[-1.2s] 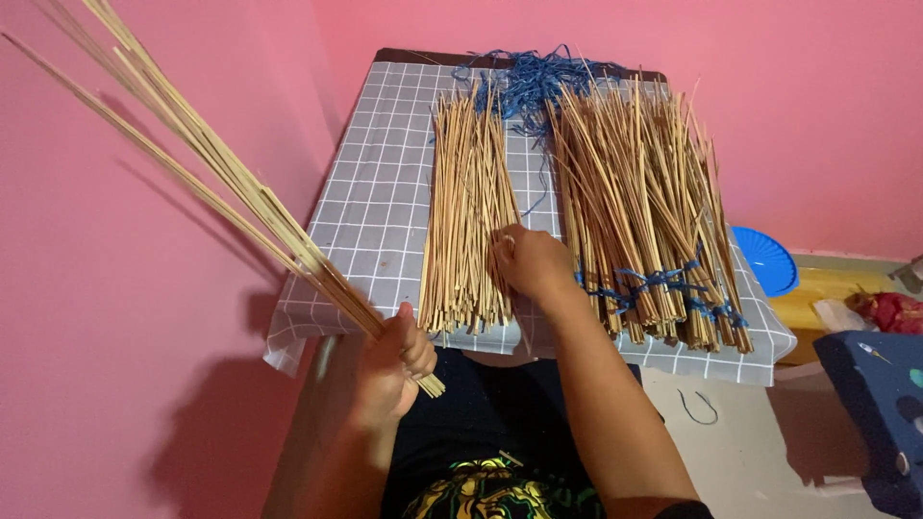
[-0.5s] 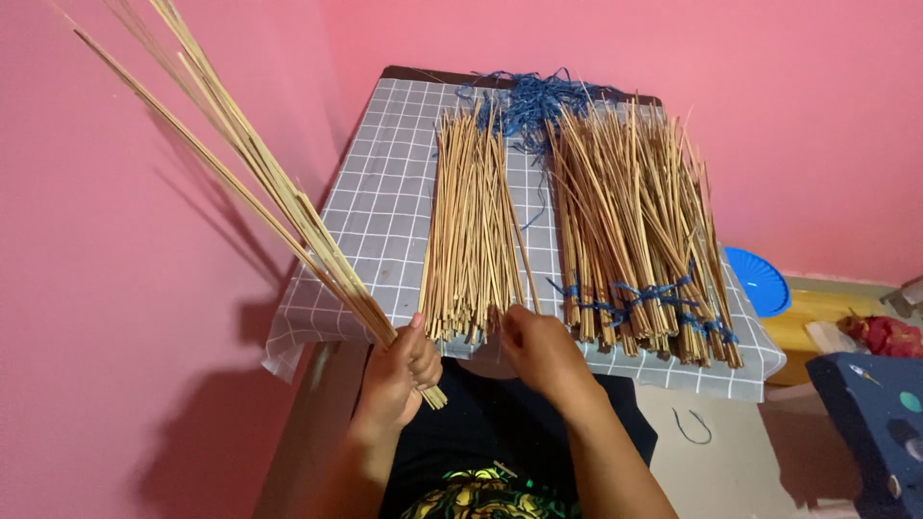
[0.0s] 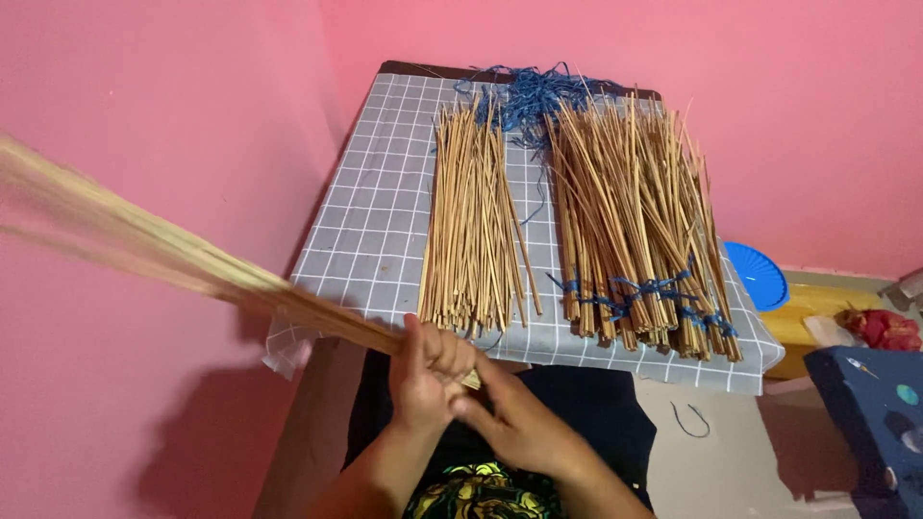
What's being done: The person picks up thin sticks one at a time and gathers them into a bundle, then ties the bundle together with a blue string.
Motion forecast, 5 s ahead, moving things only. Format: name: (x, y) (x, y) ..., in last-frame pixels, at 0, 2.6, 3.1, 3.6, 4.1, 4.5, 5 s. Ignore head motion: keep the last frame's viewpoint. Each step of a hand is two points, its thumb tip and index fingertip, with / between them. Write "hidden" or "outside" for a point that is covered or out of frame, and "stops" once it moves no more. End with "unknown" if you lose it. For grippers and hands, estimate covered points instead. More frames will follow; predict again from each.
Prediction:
bundle of thin sticks: (231, 281) (482, 392) (533, 356) (357, 430) (362, 470) (356, 449) (348, 459)
blue string: hidden (552, 115) (506, 349) (535, 396) (536, 415) (536, 450) (494, 391)
left hand: (405, 329)/(427, 369) (481, 405)/(463, 416) (534, 361)/(536, 311) (511, 380)/(525, 328) (530, 421)/(512, 423) (499, 457)/(517, 447) (476, 396)/(475, 398)
right hand: (449, 403)/(443, 359) (585, 129)/(568, 138) (545, 355)/(529, 350) (568, 444)/(557, 423) (522, 374)/(520, 364) (571, 426)/(537, 426) (516, 412)/(505, 406)

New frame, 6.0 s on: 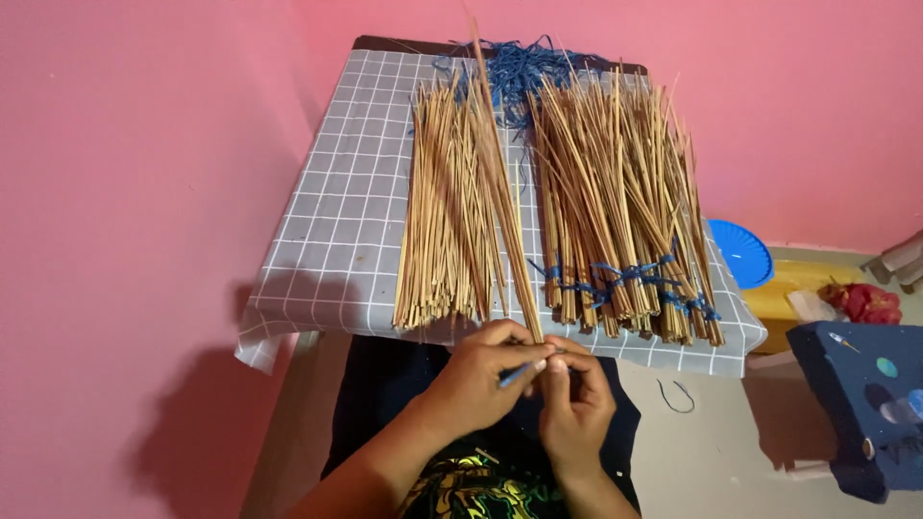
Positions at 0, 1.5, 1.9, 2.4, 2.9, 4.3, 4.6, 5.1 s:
bundle of thin sticks: (503, 209) (492, 251) (495, 250) (497, 258) (500, 263) stops
blue string: (522, 371) (516, 336) (513, 335) (512, 342) (506, 362) (512, 353) stops
left hand: (540, 370)/(555, 347) (509, 344)/(508, 331) (502, 344)/(503, 348) (507, 344)/(503, 350) (507, 347)/(505, 361) (505, 356)/(510, 348) (503, 352)/(498, 343) (480, 343)/(479, 341)
right hand: (555, 362)/(549, 358) (511, 352)/(521, 339) (513, 347)/(509, 339) (506, 350)/(504, 346) (512, 350)/(505, 347) (516, 352)/(512, 346) (511, 353)/(507, 347) (543, 355)/(538, 358)

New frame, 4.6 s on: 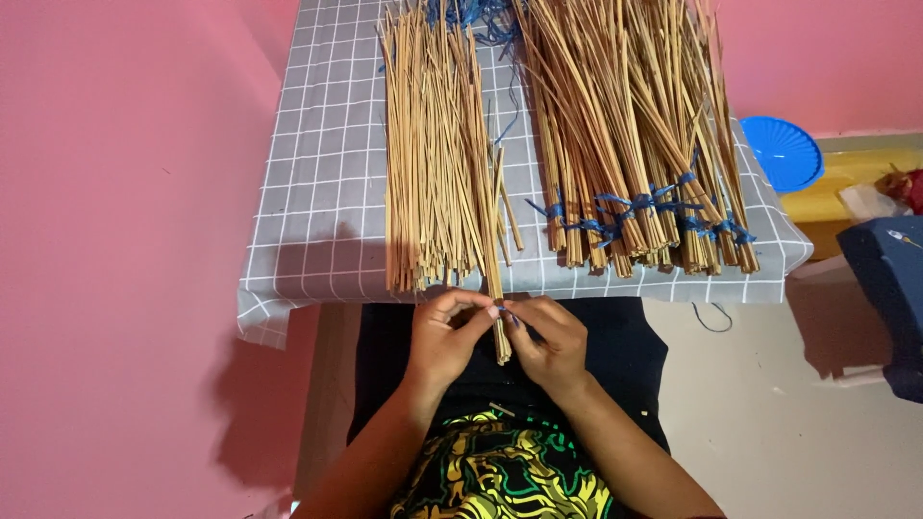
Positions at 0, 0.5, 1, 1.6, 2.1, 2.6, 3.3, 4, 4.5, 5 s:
bundle of thin sticks: (483, 213) (492, 206) (484, 208) (674, 60) (606, 60) (628, 83) hidden hidden hidden hidden
blue string: (502, 311) (509, 304) (524, 315) hidden hidden hidden hidden hidden hidden hidden
thin stick: hidden hidden hidden hidden hidden hidden (368, 155) (370, 151) (329, 145) (532, 200)
left hand: (498, 308)/(492, 298) (474, 301)/(472, 299) (498, 315)/(497, 296) (440, 325)/(444, 312) (440, 326)/(444, 314) (446, 326)/(450, 314) (383, 223)/(383, 252) (358, 224)/(367, 232) (312, 270)/(336, 260) (410, 297)/(431, 288)
right hand: (504, 310)/(499, 304) (545, 305)/(539, 308) (500, 325)/(501, 293) (505, 238)/(518, 258) (503, 236)/(519, 200) (660, 185)/(669, 164) (542, 299)/(542, 281) (523, 316)/(518, 301) (496, 318)/(487, 299) (485, 249)/(466, 256)

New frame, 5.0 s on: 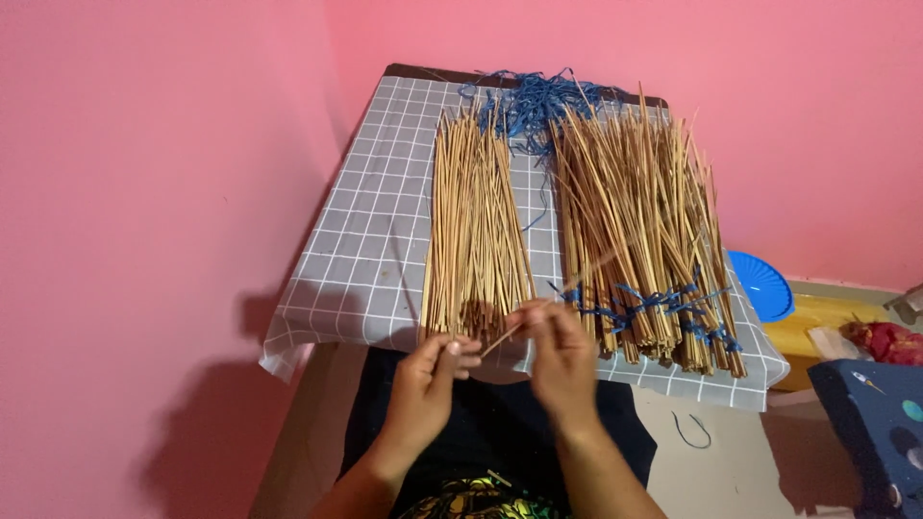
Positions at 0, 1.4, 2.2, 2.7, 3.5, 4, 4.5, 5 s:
bundle of thin sticks: hidden (657, 185) (578, 230) (608, 208) (656, 299) (597, 183) (643, 177) (666, 197)
pair of thin sticks: hidden hidden (395, 235) (460, 224) hidden hidden hidden hidden
thin stick: hidden hidden hidden hidden hidden (436, 230) (425, 207) (458, 240)
left hand: (456, 347)/(473, 343) (404, 309)/(399, 328) (395, 346)/(394, 371) (461, 363)/(460, 375) (496, 366)/(493, 347) (443, 288)/(438, 284) (387, 279)/(385, 276) (394, 288)/(395, 287)
right hand: (531, 315)/(514, 319) (560, 294)/(554, 285) (539, 324)/(533, 317) (541, 289)/(519, 286) (520, 301)/(493, 326) (530, 289)/(515, 306) (545, 286)/(527, 302) (525, 292)/(513, 299)

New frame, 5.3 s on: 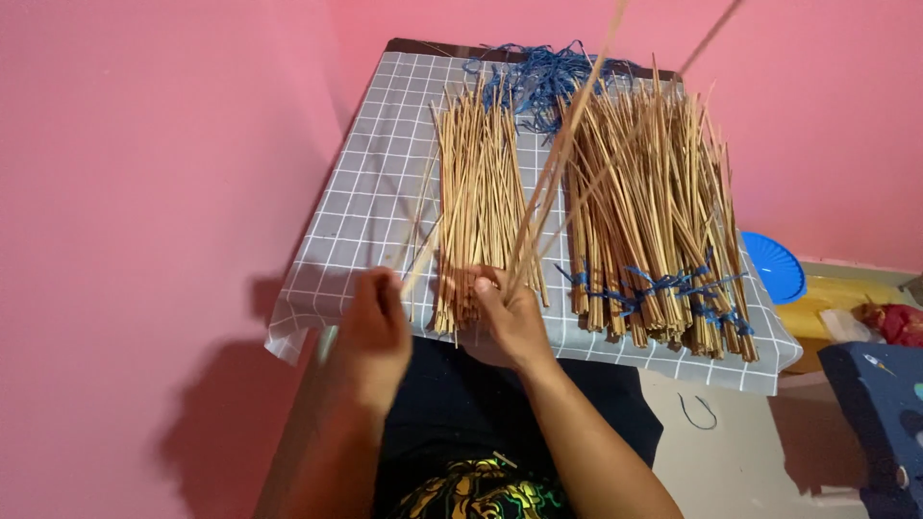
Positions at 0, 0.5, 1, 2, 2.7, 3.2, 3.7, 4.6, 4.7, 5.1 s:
bundle of thin sticks: (565, 151) (684, 169) (643, 172) (691, 219) (692, 229) (701, 193) (625, 160) (681, 164) stops
thin stick: (430, 245) (418, 181) hidden hidden hidden hidden hidden hidden hidden hidden
thin stick: (424, 248) (424, 248) (424, 248) (424, 248) (424, 248) (424, 248) (429, 249) (428, 247) (426, 246) (380, 229)
left hand: (399, 287)/(397, 288) (402, 301)/(403, 298) (491, 333)/(490, 325) (482, 330)/(477, 318) (481, 331)/(484, 323) (480, 342)/(470, 317) (424, 301)/(413, 307) (429, 299)/(406, 301) (423, 295)/(409, 303) (336, 306)/(334, 324)
right hand: (486, 285)/(469, 284) (555, 246)/(542, 260) (484, 298)/(479, 296) (528, 284)/(510, 287) (532, 284)/(511, 288) (590, 265)/(576, 281) (540, 267)/(540, 308) (553, 269)/(556, 306) (554, 271)/(556, 307) (553, 271)/(548, 305)

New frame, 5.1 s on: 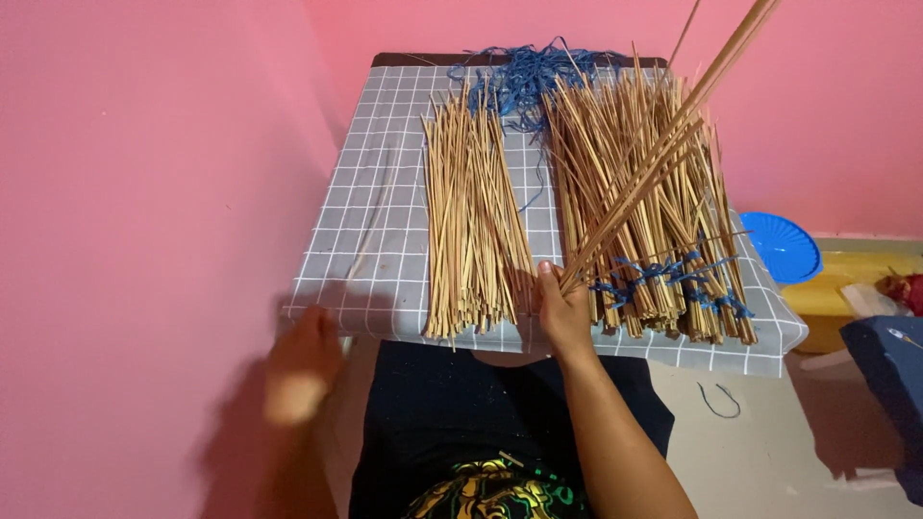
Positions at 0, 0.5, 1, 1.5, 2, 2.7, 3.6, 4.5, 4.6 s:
bundle of thin sticks: (659, 151) (640, 167) (693, 188) (603, 136) (664, 219) (665, 165) (573, 130) (619, 150) (670, 196)
thin stick: (368, 238) (459, 297) hidden hidden hidden hidden hidden hidden hidden
left hand: (329, 316)/(329, 334) (431, 330)/(445, 318) (407, 294)/(405, 296) (408, 287)/(407, 289) (486, 336)/(488, 321) (409, 309)/(403, 327) (431, 287)/(423, 300) (490, 329)/(493, 317) (453, 326)/(455, 312)
right hand: (539, 266)/(536, 301) (478, 293)/(467, 275) (531, 256)/(519, 268) (521, 267)/(507, 290) (505, 277)/(485, 290) (541, 254)/(515, 266) (521, 255)/(516, 285) (488, 266)/(470, 283) (524, 249)/(495, 264)

